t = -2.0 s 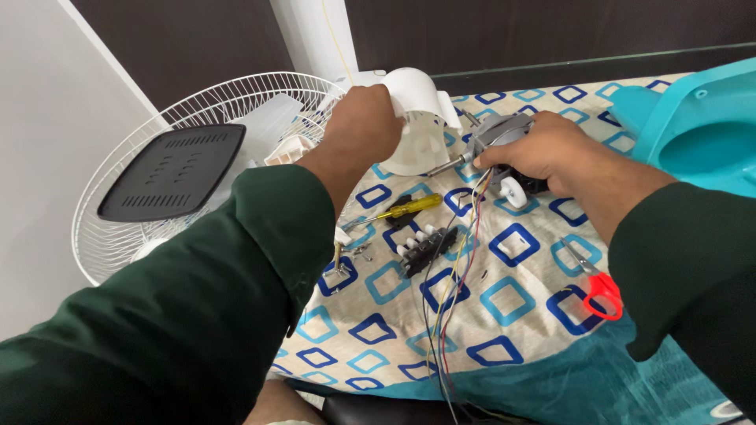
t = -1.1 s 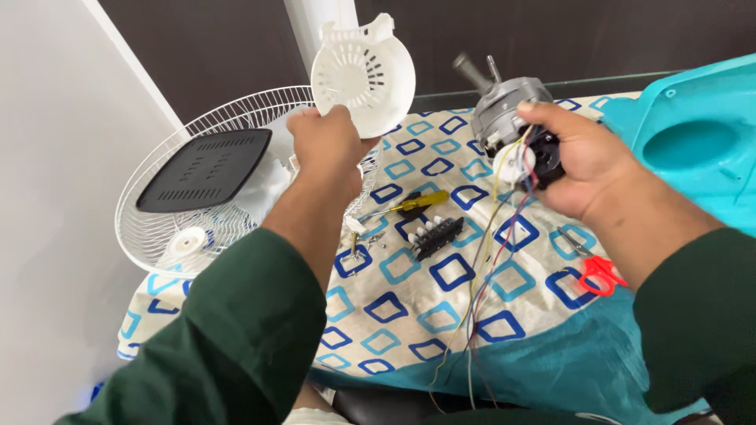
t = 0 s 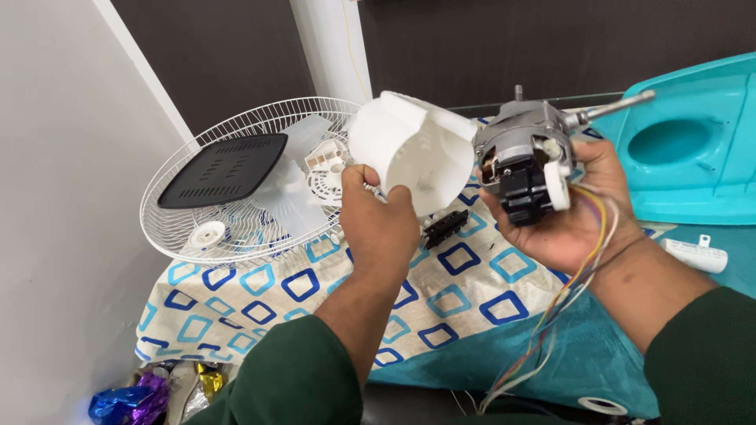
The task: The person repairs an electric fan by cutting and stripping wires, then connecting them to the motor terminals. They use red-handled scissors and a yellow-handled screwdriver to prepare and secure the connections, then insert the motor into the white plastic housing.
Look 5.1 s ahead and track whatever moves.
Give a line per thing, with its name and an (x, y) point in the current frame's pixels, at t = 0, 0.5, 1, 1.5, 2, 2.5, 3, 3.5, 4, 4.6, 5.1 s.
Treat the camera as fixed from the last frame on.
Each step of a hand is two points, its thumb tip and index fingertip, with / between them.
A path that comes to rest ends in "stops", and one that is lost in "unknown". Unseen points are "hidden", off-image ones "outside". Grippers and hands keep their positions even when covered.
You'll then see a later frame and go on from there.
white plastic motor housing: (413, 151) (423, 145) (427, 145) (404, 154) (429, 159) (431, 157) (441, 147) (463, 147) (469, 158) (445, 155) (430, 150)
metal fan motor with wires: (526, 153) (539, 169) (548, 167) (523, 157) (527, 156) (514, 159) (527, 155) (531, 156) (503, 160) (475, 156) (455, 153)
left hand: (398, 192)/(379, 183) (411, 193)/(391, 153) (380, 137)/(406, 159) (421, 145)/(372, 163) (462, 167)/(399, 161) (464, 170)/(427, 166) (470, 177)/(416, 159) (487, 194)/(437, 151) (491, 196)/(447, 162) (433, 149)/(431, 163) (410, 152)/(449, 168)
right hand: (571, 139)/(500, 147) (584, 144)/(498, 140) (596, 137)/(507, 135) (563, 138)/(525, 135) (540, 146)/(516, 151) (568, 139)/(497, 143) (557, 129)/(503, 156) (546, 123)/(489, 159) (507, 140)/(474, 160) (504, 149)/(470, 178) (502, 168)/(477, 186)

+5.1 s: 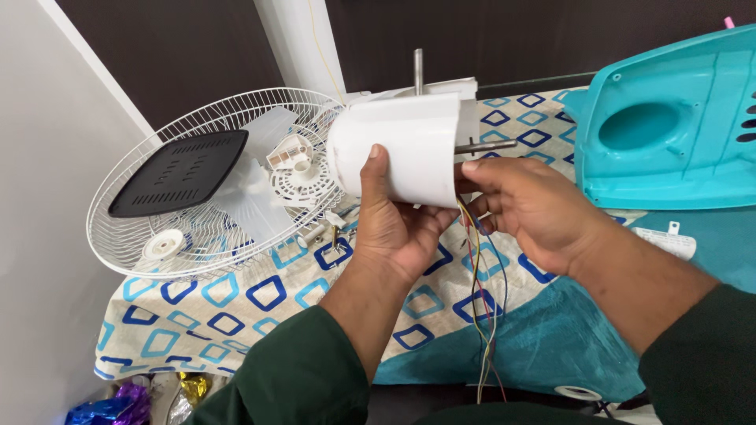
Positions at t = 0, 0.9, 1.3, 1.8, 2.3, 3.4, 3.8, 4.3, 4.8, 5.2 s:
white plastic motor housing: (399, 146) (394, 159) (414, 169) (460, 193) (467, 194) (461, 193) (472, 199) (459, 142) (444, 129) (451, 126)
metal fan motor with wires: (425, 148) (419, 158) (438, 173) (469, 206) (468, 206) (457, 204) (458, 206) (450, 151) (440, 134) (448, 133)
left hand: (375, 151)/(422, 163) (379, 157)/(404, 179) (373, 159)/(424, 167) (397, 172)/(449, 185) (390, 163)/(462, 177) (393, 152)/(454, 181) (386, 155)/(460, 184) (417, 98)/(453, 133) (426, 88)/(434, 113) (470, 144)/(421, 101)
right hand: (473, 164)/(450, 183) (505, 130)/(498, 151) (513, 84)/(511, 89) (492, 72)/(487, 69) (518, 110)/(509, 123) (506, 120)/(502, 130) (512, 117)/(507, 136) (526, 88)/(517, 103) (501, 101)/(494, 112) (500, 111)/(495, 121)

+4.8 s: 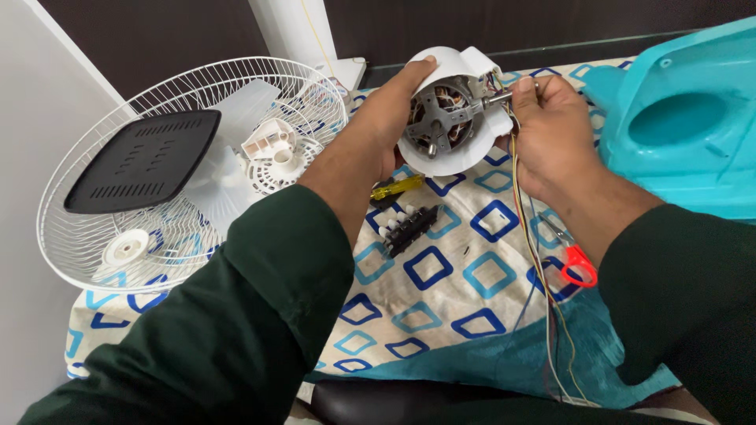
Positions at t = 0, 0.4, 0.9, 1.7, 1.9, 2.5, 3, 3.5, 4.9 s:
white plastic motor housing: (450, 110) (458, 107) (459, 114) (456, 112) (459, 109) (476, 105) (466, 103) (472, 109) (482, 93)
metal fan motor with wires: (444, 116) (454, 114) (455, 136) (453, 137) (454, 137) (454, 141) (501, 156) (503, 167) hidden
left hand: (430, 60)/(439, 88) (480, 130)/(423, 74) (449, 167)/(412, 84) (452, 164)/(400, 91) (450, 166)/(413, 135) (468, 183)/(429, 124) (482, 182)/(480, 122) (494, 117)/(376, 18) (474, 124)/(371, 3)
right hand: (520, 78)/(511, 91) (517, 88)/(510, 100) (506, 142)/(509, 118) (491, 138)/(512, 119) (449, 146)/(450, 147) (454, 138)/(462, 132) (517, 92)/(496, 153) (586, 64)/(495, 167) (652, 88)/(511, 168)

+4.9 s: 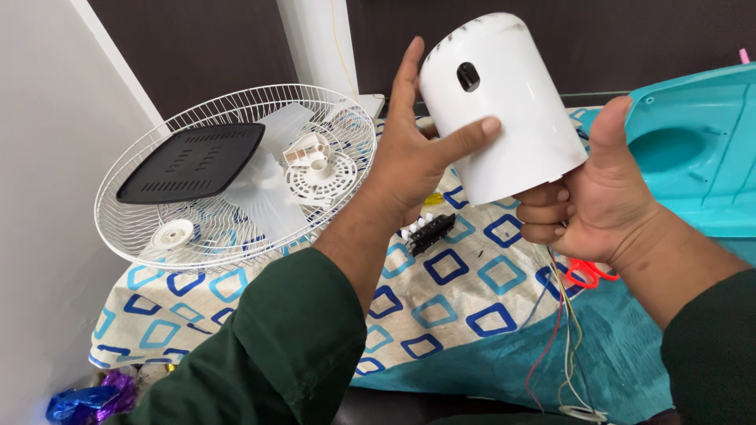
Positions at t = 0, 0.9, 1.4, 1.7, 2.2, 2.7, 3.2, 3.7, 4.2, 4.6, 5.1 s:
white plastic motor housing: (501, 109) (360, 60) (367, 67) (379, 79) (347, 77) (349, 82) (350, 86) (358, 72) (306, 72) (330, 108) (321, 111)
metal fan motor with wires: hidden (509, 115) (547, 101) (573, 94) (521, 102) (476, 161) (473, 175) (484, 164) (517, 154) (500, 163) (510, 159)
left hand: (496, 128)/(417, 40) (338, 36)/(304, 63) (320, 63)/(339, 73) (329, 75)/(358, 85) (269, 113)/(349, 68) (284, 111)/(355, 70) (287, 116)/(358, 77) (272, 104)/(347, 61) (216, 113)/(298, 65) (259, 118)/(320, 108) (283, 109)/(309, 120)
right hand: (629, 108)/(521, 175) (618, 111)/(508, 187) (631, 104)/(527, 180) (659, 101)/(557, 175) (528, 150)/(514, 162) (464, 223)/(524, 174) (470, 235)/(527, 153) (490, 182)/(493, 182) (570, 146)/(521, 172) (508, 191)/(537, 142) (498, 195)/(544, 142)

